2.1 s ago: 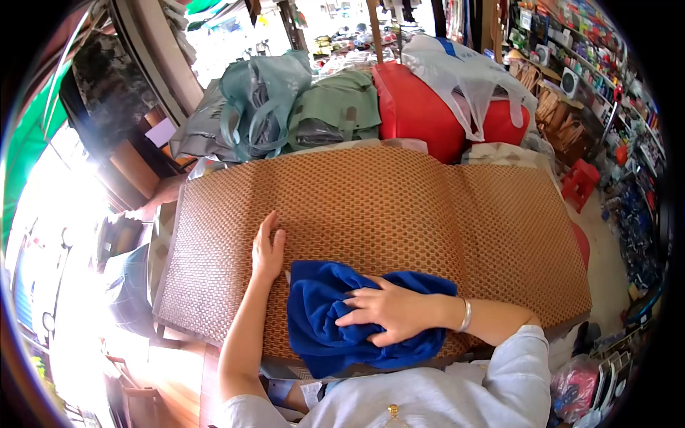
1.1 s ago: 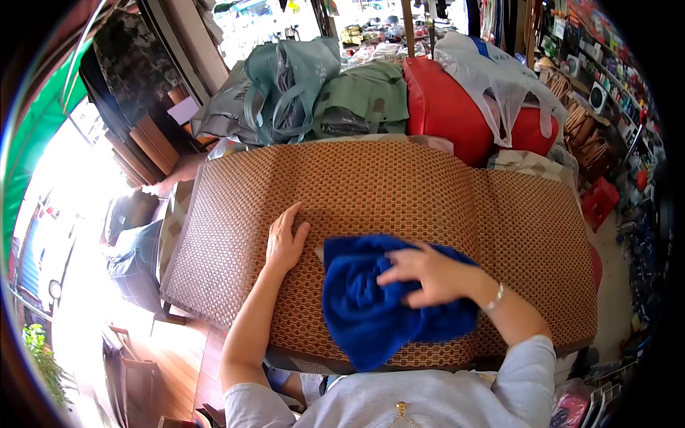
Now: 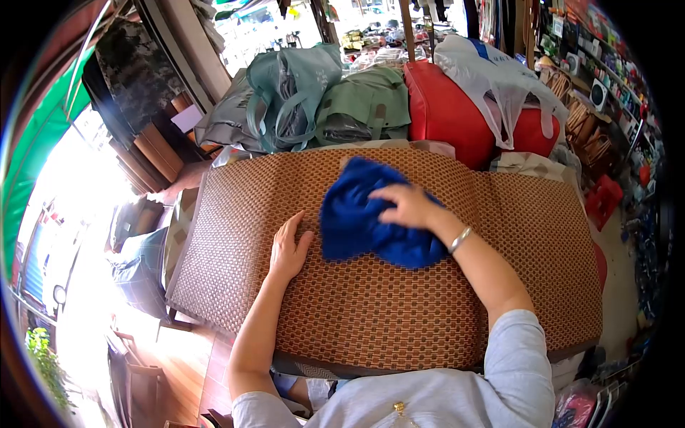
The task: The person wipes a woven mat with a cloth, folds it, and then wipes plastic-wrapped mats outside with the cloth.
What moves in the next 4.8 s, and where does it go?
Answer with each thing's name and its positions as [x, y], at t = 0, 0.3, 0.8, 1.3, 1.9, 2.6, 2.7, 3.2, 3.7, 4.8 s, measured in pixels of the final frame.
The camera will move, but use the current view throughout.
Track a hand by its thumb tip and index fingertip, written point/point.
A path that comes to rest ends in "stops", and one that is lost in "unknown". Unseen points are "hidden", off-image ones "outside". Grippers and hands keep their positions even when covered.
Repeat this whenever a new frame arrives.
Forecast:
blue cloth: [371, 214] [463, 217] [362, 287] [446, 218] [376, 204] [374, 288] [374, 232] [438, 247] [357, 222] [405, 184]
left hand: [310, 231]/[301, 212] [312, 231]/[303, 212] [306, 231]/[300, 213] [309, 231]/[302, 215] [309, 232]/[303, 215] [310, 234]/[306, 218] [310, 234]/[305, 217] [313, 233]/[309, 217] [308, 234]/[303, 219] [295, 229]/[291, 213]
right hand: [381, 219]/[371, 197] [469, 216]/[470, 194] [377, 290]/[349, 271] [458, 232]/[452, 203] [385, 204]/[378, 181] [386, 290]/[365, 266] [388, 233]/[377, 210] [448, 276]/[445, 240] [360, 221]/[351, 197] [410, 180]/[408, 160]

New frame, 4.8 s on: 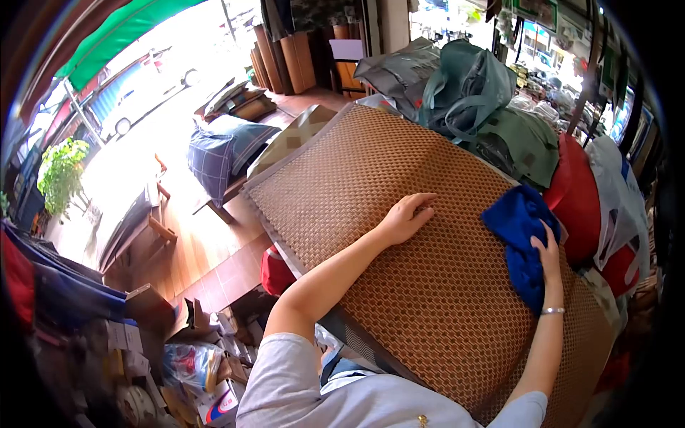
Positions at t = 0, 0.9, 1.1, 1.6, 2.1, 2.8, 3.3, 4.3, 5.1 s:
blue cloth: [524, 238] [518, 241] [526, 276] [471, 265] [530, 311] [481, 277] [518, 325] [460, 234] [469, 241]
left hand: [430, 211]/[432, 194] [426, 209]/[429, 194] [427, 210]/[431, 195] [424, 207]/[429, 194] [431, 212]/[433, 199] [447, 239]/[456, 204] [516, 320]/[529, 306] [450, 229]/[441, 210] [478, 248]/[496, 214]
right hand: [532, 237]/[537, 220] [523, 240]/[532, 222] [528, 291]/[539, 266] [477, 272]/[477, 243] [531, 330]/[542, 306] [552, 279]/[560, 261] [549, 307]/[551, 300] stops

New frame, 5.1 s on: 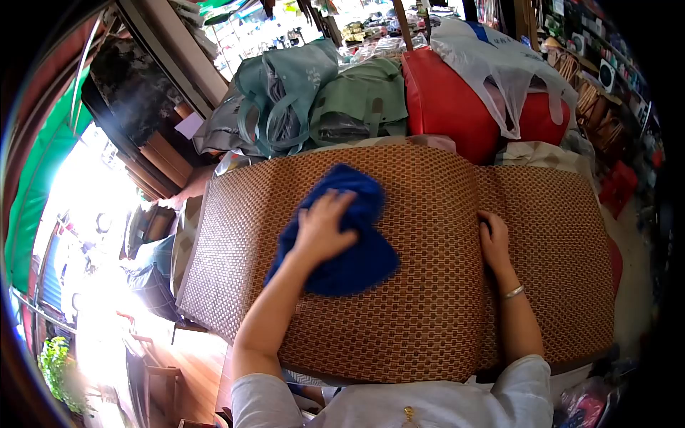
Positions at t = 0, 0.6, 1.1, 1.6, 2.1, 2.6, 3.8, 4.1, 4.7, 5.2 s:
blue cloth: [338, 235] [403, 316] [281, 227] [324, 285] [302, 276] [297, 222] [280, 232] [366, 287] [283, 248] [268, 270]
left hand: [352, 235]/[347, 193] [420, 348]/[460, 313] [294, 225]/[282, 193] [322, 300]/[333, 261] [312, 300]/[317, 257] [304, 222]/[298, 189] [295, 231]/[283, 198] [382, 305]/[400, 263] [300, 253]/[290, 216] outside

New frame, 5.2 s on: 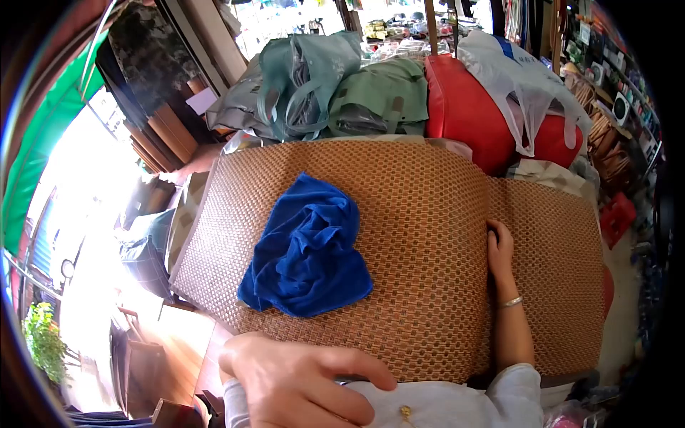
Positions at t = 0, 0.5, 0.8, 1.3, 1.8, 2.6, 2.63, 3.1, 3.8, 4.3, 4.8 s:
blue cloth: [306, 251] [308, 251] [283, 219] [418, 307] [293, 213] [269, 226] [271, 228] [403, 297] [359, 260] [307, 221] [423, 293]
left hand: outside [353, 260]/[357, 210] [308, 206]/[293, 179] [446, 343]/[477, 310] [329, 207]/[317, 179] [289, 217]/[271, 189] [293, 220]/[276, 191] [416, 333]/[449, 293] [390, 281]/[398, 238] [332, 218]/[318, 183] [434, 326]/[470, 294]

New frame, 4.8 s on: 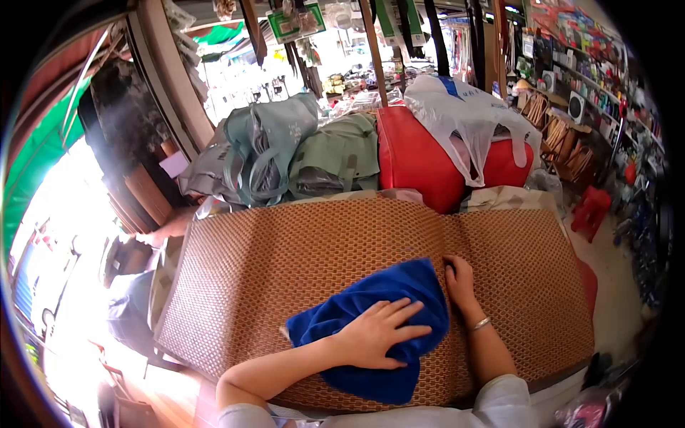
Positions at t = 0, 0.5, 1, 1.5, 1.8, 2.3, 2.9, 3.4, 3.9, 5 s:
blue cloth: [377, 330] [273, 263] [375, 338] [287, 270] [376, 344] [268, 263] [348, 295] [301, 273] [332, 279] [297, 262]
left hand: [399, 359]/[426, 324] [297, 258]/[283, 231] [391, 359]/[423, 329] [317, 277]/[313, 245] [398, 376]/[434, 351] [289, 258]/[276, 232] [368, 308]/[378, 273] [335, 284]/[333, 251] [353, 287]/[356, 254] [318, 264]/[310, 235]

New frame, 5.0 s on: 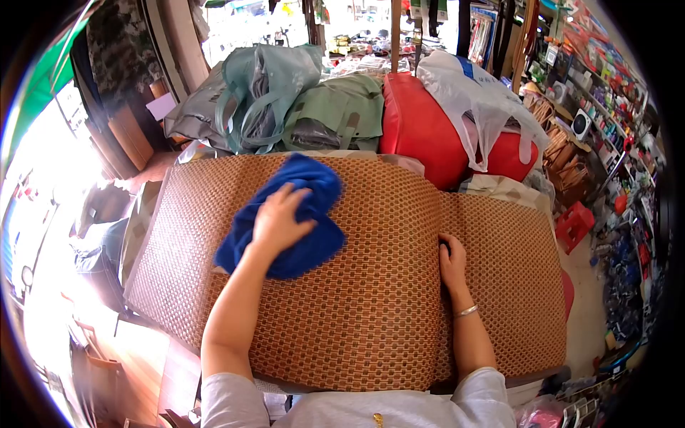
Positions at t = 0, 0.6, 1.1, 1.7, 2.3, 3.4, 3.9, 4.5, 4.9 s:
blue cloth: [287, 218] [368, 312] [241, 258] [216, 259] [349, 321] [324, 261] [298, 251] [308, 293] [371, 230]
left hand: [310, 224]/[305, 190] [379, 349]/[418, 320] [267, 276]/[263, 236] [235, 268]/[223, 232] [375, 360]/[406, 323] [347, 283]/[359, 242] [220, 203]/[226, 195] [233, 208]/[238, 201] [236, 207]/[239, 199]

